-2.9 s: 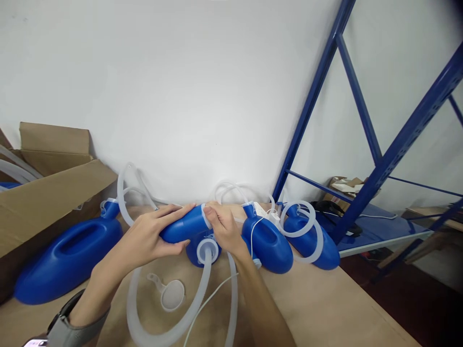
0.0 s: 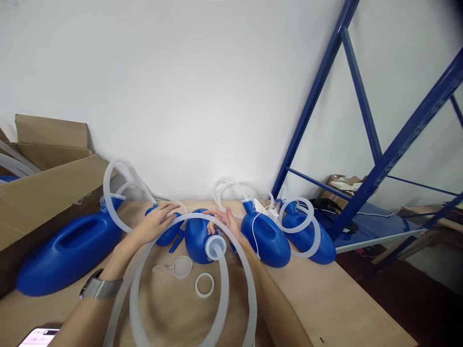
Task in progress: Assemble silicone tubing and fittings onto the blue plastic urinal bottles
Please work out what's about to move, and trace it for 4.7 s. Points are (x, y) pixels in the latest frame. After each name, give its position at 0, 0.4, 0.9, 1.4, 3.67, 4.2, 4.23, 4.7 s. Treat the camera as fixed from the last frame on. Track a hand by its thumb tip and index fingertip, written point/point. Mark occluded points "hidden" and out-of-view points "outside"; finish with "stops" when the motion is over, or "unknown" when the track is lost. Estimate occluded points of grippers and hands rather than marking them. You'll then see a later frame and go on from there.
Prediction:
translucent silicone tube with cap fitting: (192, 216) (216, 234) (200, 203) stops
left hand: (179, 213)/(181, 207) (211, 256)/(203, 242) (204, 254)/(195, 247) (202, 242)/(209, 236) (202, 226)/(211, 219) (204, 226)/(213, 226) stops
right hand: (226, 205)/(201, 216) (204, 209)/(201, 222) (202, 219)/(203, 222) (207, 232)/(202, 235) (217, 213)/(209, 226) (229, 209)/(219, 220) (228, 209)/(219, 220) (211, 223)/(211, 221)

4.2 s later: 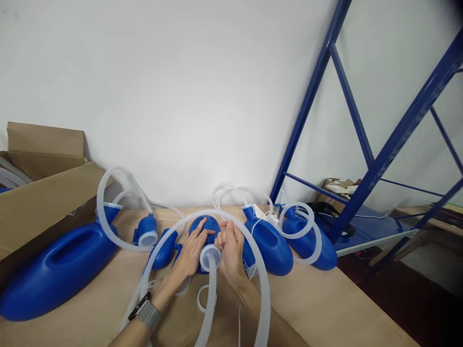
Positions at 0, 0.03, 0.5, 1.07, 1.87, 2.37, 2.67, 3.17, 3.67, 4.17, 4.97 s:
blue plastic urinal bottle: (203, 239) (203, 239) (204, 240) (203, 238) (205, 241) (204, 234) (204, 232) (211, 234) (213, 242) stops
translucent silicone tube with cap fitting: (206, 212) (206, 212) (206, 212) (198, 212) (193, 223) (176, 220) stops
white plastic ring: hidden hidden hidden hidden (216, 252) (217, 254) (215, 254) (206, 248) (194, 248) stops
left hand: (205, 234)/(214, 233) (205, 234)/(214, 233) (205, 236)/(215, 230) (206, 236)/(215, 229) (208, 233)/(210, 230) (207, 244)/(210, 243) (202, 245)/(206, 245) (192, 241)/(200, 236) (185, 237)/(194, 240) (192, 246)/(192, 253) (192, 254)/(191, 254)
right hand: (231, 217)/(221, 228) (230, 216)/(221, 228) (213, 231)/(213, 229) (216, 229)/(208, 218) (231, 275)/(217, 247) (215, 246)/(218, 243) (217, 240)/(216, 242) (207, 242)/(208, 237) (193, 262)/(191, 238) (191, 259)/(192, 239) (191, 257)/(192, 237)

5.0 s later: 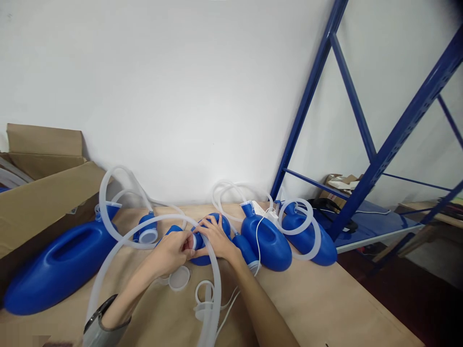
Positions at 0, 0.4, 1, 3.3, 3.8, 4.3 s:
blue funnel cup with handle: (173, 231) (173, 231) (173, 231) (153, 244) (152, 241) (152, 238)
blue plastic urinal bottle: (211, 239) (211, 239) (211, 239) (202, 238) stops
translucent silicone tube with cap fitting: (174, 217) (174, 217) (174, 217) (174, 217) (174, 217) (160, 214)
white plastic ring: (193, 242) (193, 242) (193, 242) (156, 293) (154, 301) (181, 235)
left hand: (189, 251)/(188, 251) (194, 251)/(189, 252) (192, 250)/(189, 252) (145, 256)/(150, 235) unknown
right hand: (189, 254)/(190, 234) (189, 253)/(190, 234) (189, 253)/(190, 234) (188, 314)/(193, 289) (154, 311)/(155, 292) (176, 253)/(174, 219)

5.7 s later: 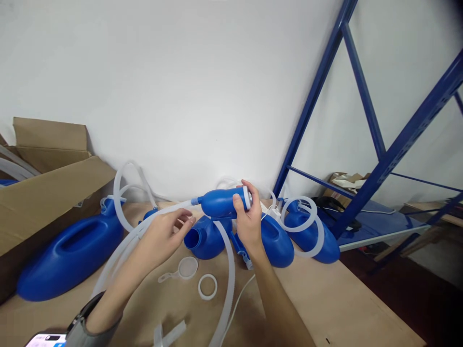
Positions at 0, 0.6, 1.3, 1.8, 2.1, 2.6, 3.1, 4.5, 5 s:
blue funnel cup with handle: (221, 202) (221, 206) (219, 221) (230, 227) (232, 207) (197, 219) (186, 222) (178, 230) (182, 229)
translucent silicone tube with cap fitting: (170, 210) (204, 230) (145, 243) (169, 226) (173, 225) (192, 220) stops
white plastic ring: (247, 199) (246, 201) (243, 214) (265, 237) (262, 199) (227, 210) (220, 214) (212, 220) (213, 216)
left hand: (195, 215)/(193, 217) (194, 209)/(191, 205) (210, 239)/(197, 241) (205, 220)/(189, 240) (204, 225)/(205, 226) (197, 234)/(192, 202) (187, 239)/(181, 209) (177, 243)/(179, 213) (187, 243)/(184, 212)
right hand: (236, 194)/(241, 182) (234, 196)/(239, 184) (228, 215)/(231, 197) (239, 227)/(246, 206) (250, 194)/(252, 184) (228, 206)/(220, 195) (223, 213)/(212, 201) (217, 209)/(195, 201) (215, 207)/(192, 195)

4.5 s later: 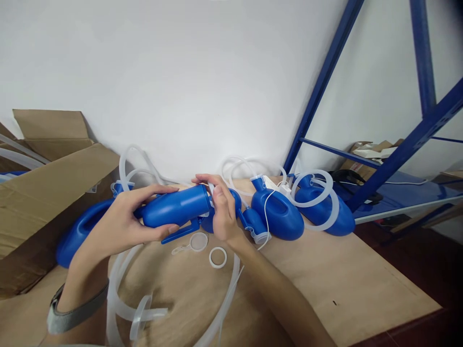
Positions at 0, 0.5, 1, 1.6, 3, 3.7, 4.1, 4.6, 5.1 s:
blue funnel cup with handle: (176, 208) (179, 207) (146, 240) (162, 253) stops
white plastic ring: (218, 256) (218, 256) (214, 249) (208, 239) (205, 211) (202, 212) (199, 210) (194, 207) (194, 207)
white plastic ring: (211, 197) (211, 193) (170, 241) (184, 247) (187, 253) (187, 253) (187, 253) (187, 253) (185, 243)
left hand: (179, 222)/(180, 192) (189, 221)/(183, 191) (146, 240)/(153, 228) (166, 249)/(173, 228) (216, 214)/(210, 207) (209, 210)/(209, 199) (210, 210)/(214, 201) (193, 218)/(191, 198) (175, 257)/(179, 240)
right hand: (216, 186)/(194, 179) (213, 184)/(189, 173) (204, 266)/(204, 253) (204, 254)/(196, 234) (210, 207)/(211, 197) (209, 200)/(214, 196) (211, 199)/(214, 196) (222, 204)/(214, 185) (205, 254)/(193, 249)

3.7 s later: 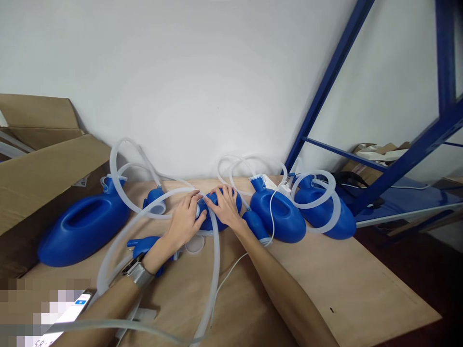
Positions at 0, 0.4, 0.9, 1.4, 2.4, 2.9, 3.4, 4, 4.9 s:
blue funnel cup with handle: (147, 249) (147, 249) (147, 249) (149, 253) (153, 214) (144, 222) (151, 201) (147, 198) (148, 204)
white plastic ring: (197, 209) (193, 207) (188, 204) (188, 204) hidden hidden hidden hidden hidden
white plastic ring: (176, 254) (176, 254) (176, 254) (175, 243) (183, 200) (180, 202) (167, 186) (157, 179) (161, 185)
translucent round lid with strap: (195, 244) (195, 244) (195, 244) (191, 242) (203, 200) (195, 197) (176, 178) (163, 172) (168, 176)
left hand: (204, 208)/(204, 196) (205, 207)/(209, 199) (185, 216)/(185, 194) (165, 257)/(171, 239) (189, 215)/(185, 176) (187, 213)/(181, 168) (181, 199)/(168, 164) (173, 193)/(156, 160) (175, 198)/(158, 162)
right hand: (205, 197)/(210, 193) (207, 196)/(210, 193) (217, 201)/(210, 181) (198, 253)/(186, 248) (193, 213)/(193, 190) (182, 218)/(181, 177) (186, 209)/(184, 164) (196, 211)/(183, 206) (188, 212)/(180, 203)

